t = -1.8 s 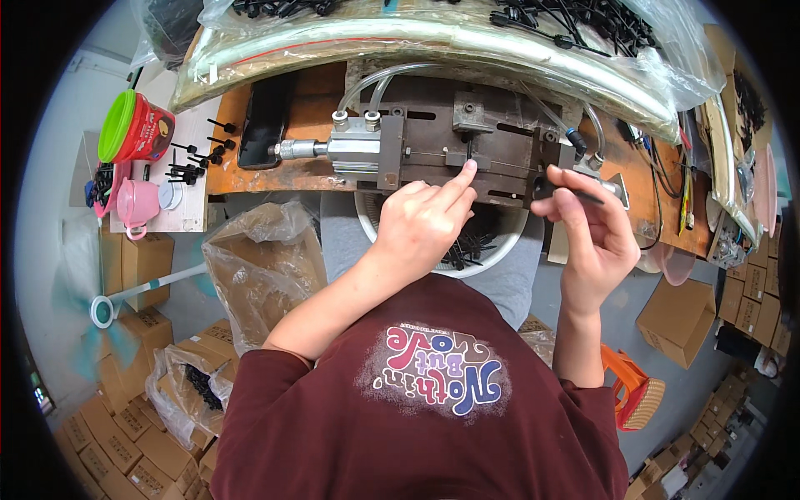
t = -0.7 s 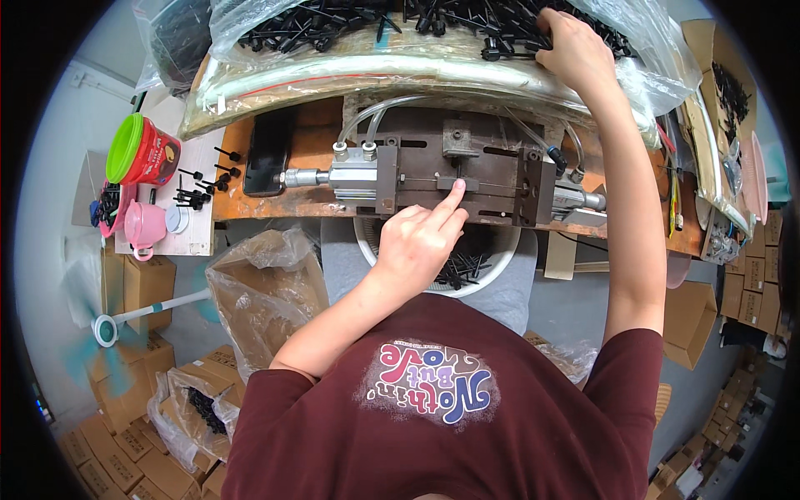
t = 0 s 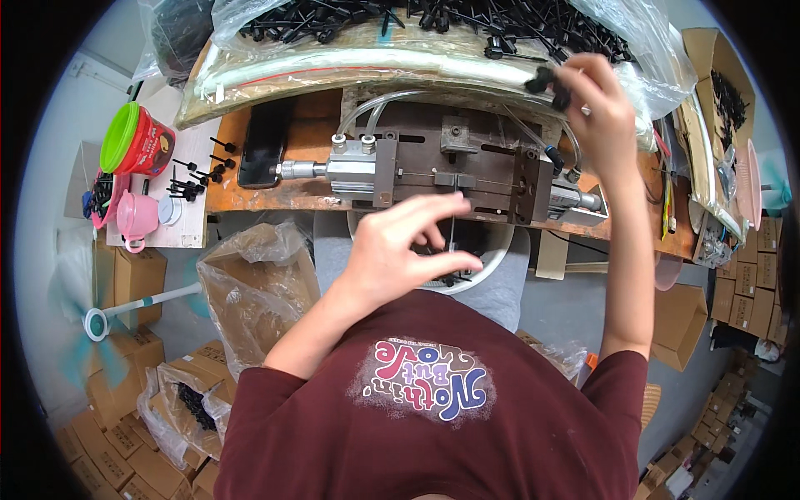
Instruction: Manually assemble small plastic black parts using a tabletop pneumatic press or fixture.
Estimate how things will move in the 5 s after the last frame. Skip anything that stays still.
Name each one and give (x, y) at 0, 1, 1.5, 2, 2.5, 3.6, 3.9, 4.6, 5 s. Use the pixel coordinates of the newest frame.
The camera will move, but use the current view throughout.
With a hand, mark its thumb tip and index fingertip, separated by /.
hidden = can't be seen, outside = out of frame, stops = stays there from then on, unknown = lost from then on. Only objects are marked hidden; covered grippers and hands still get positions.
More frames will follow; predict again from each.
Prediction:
black plastic stem part: (452, 225) (458, 169) hidden hidden hidden hidden hidden hidden hidden
black plastic stem part: (541, 81) (528, 223) (472, 232) (459, 176) (457, 176) hidden hidden hidden hidden
black plastic stem part: (561, 96) (538, 239) (495, 245) (536, 238) (516, 247) (495, 222) (456, 170) hidden hidden
black plastic stem part: hidden hidden hidden hidden hidden hidden (502, 44) (471, 162) (457, 172)
left hand: (459, 252)/(462, 203) (450, 234)/(453, 215) (461, 253)/(467, 223) (445, 235)/(448, 221) (460, 243)/(468, 215) (477, 163)/(476, 138) (496, 44)/(496, 32) (458, 220)/(465, 193) (449, 232)/(453, 216)
right hand: (571, 95)/(555, 71) (514, 209)/(515, 183) (499, 219)/(490, 184) (517, 203)/(518, 179) (511, 222)/(508, 196) (483, 235)/(494, 220) (448, 230)/(455, 218) (558, 82)/(571, 64) (539, 62)/(542, 46)

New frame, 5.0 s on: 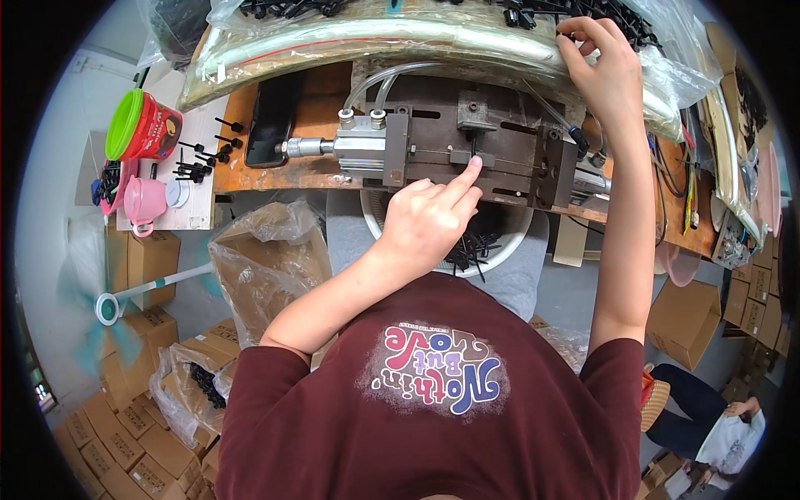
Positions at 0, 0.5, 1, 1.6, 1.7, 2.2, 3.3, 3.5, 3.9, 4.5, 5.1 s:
black plastic stem part: (570, 35) (559, 72) (473, 147) hidden hidden hidden hidden hidden hidden hidden hidden
black plastic stem part: hidden hidden hidden (496, 88) (493, 118) (475, 149) hidden hidden hidden hidden hidden
black plastic stem part: hidden hidden hidden hidden hidden (513, 18) (559, 125) (532, 171) (475, 155) hidden hidden
black plastic stem part: hidden hidden hidden hidden hidden hidden hidden hidden (462, 97) (463, 156) (476, 146)
left hand: (466, 213)/(471, 196) (478, 209)/(476, 177) (524, 6)/outside (495, 146)/(499, 113) (483, 191)/(488, 161) (469, 212)/(472, 196) (440, 128)/(442, 119) (436, 125)/(437, 120) (453, 125)/(457, 89) (451, 214)/(465, 183) (463, 212)/(470, 194)
right hand: (562, 39)/(565, 22) (541, 108)/(550, 88) (470, 212)/(472, 197) (548, 93)/(557, 81) (548, 44)/(561, 32) (523, 26)/(536, 14) (563, 147)/(572, 136) (519, 204)/(530, 171) (477, 220)/(474, 201) (482, 189)/(492, 167) (531, 22)/(545, 10)

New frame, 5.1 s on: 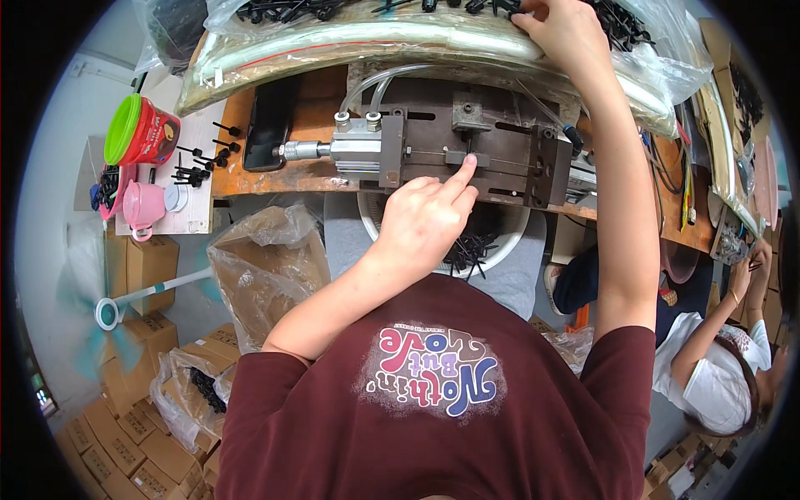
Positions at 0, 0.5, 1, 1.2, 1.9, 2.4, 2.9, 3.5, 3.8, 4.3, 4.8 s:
black plastic stem part: (518, 9) (518, 24) (469, 116) (469, 143) (470, 150) hidden hidden hidden hidden hidden hidden
black plastic stem part: hidden hidden hidden (501, 169) (524, 165) (471, 166) (468, 151) (467, 155) (498, 193) (487, 227) hidden
black plastic stem part: hidden hidden hidden hidden hidden hidden (446, 31) (449, 158) (468, 152) (466, 170) hidden
left hand: (459, 213)/(465, 195) (467, 207)/(467, 180) (441, 136)/(449, 97) (457, 180)/(466, 144) (461, 215)/(467, 197) (437, 18)/(429, 1) (461, 45)/(454, 24) (443, 221)/(449, 195) (459, 212)/(465, 195) (482, 230)/(491, 224) (472, 249)/(464, 222)
right hand: (522, 22)/(536, 10) (534, 34)/(537, 21) (498, 120)/(486, 94) (514, 158)/(496, 131) (515, 197)/(527, 173) (474, 220)/(476, 206) (471, 212)/(472, 196) (475, 212)/(472, 196) (491, 234)/(501, 215) (478, 282)/(493, 254) (469, 11)/outside

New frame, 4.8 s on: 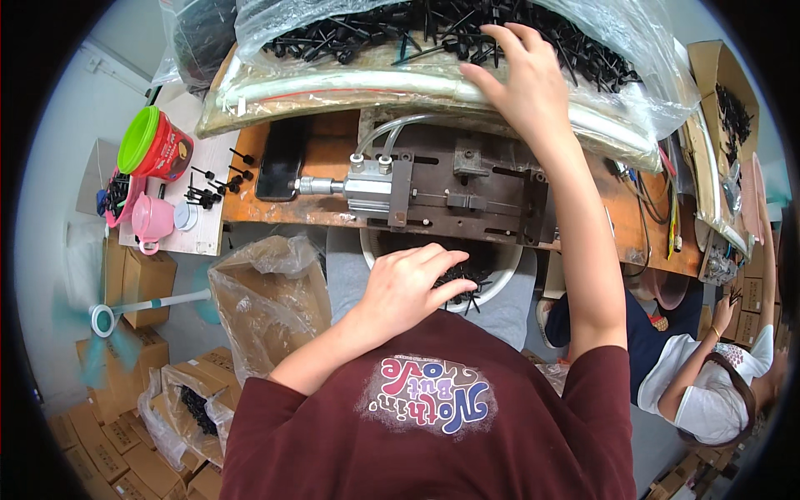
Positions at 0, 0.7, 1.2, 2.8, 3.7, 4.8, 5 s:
black plastic stem part: hidden (464, 74) (468, 174) (474, 204) (464, 209) hidden hidden
black plastic stem part: hidden (527, 79) (529, 64) (561, 144) (514, 255) (466, 195) (466, 190)
left hand: (468, 284)/(461, 259) (486, 107)/(483, 77) (474, 241)/(469, 219) (474, 252)/(475, 231) (479, 274)/(485, 247) (431, 51)/(431, 42) (419, 42)/(419, 40)
right hand: (471, 63)/(487, 29) (532, 84)/(533, 65) (537, 79)/(534, 56) (528, 169)/(515, 162) (513, 221)/(504, 187) (465, 253)/(471, 242) (463, 249)/(468, 236)

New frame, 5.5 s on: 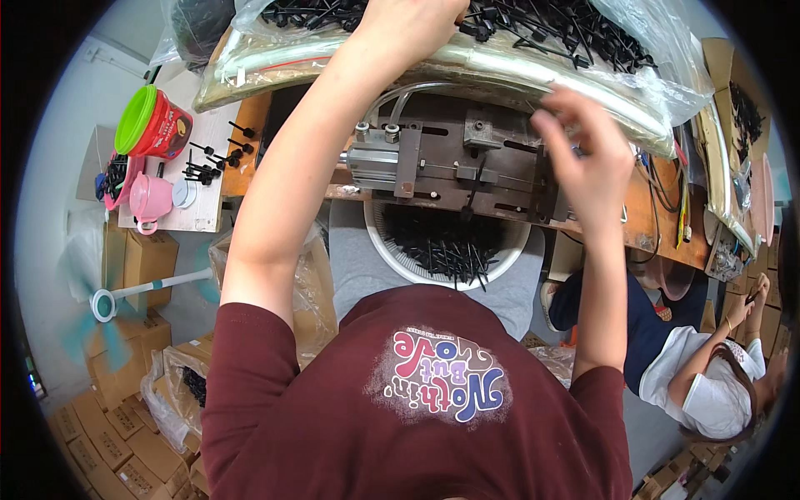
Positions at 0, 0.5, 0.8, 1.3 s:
black plastic stem part: (468, 24) (478, 176) (480, 168) (478, 187)
black plastic stem part: hidden (559, 75) (561, 129) (500, 188)
left hand: (443, 19)/(444, 19) (470, 237)/(473, 217) (469, 227)/(474, 210) (480, 91)/(479, 70)
right hand: (542, 117)/(554, 101) (571, 91)/(569, 74) (550, 162)/(557, 134) (495, 240)/(497, 223)

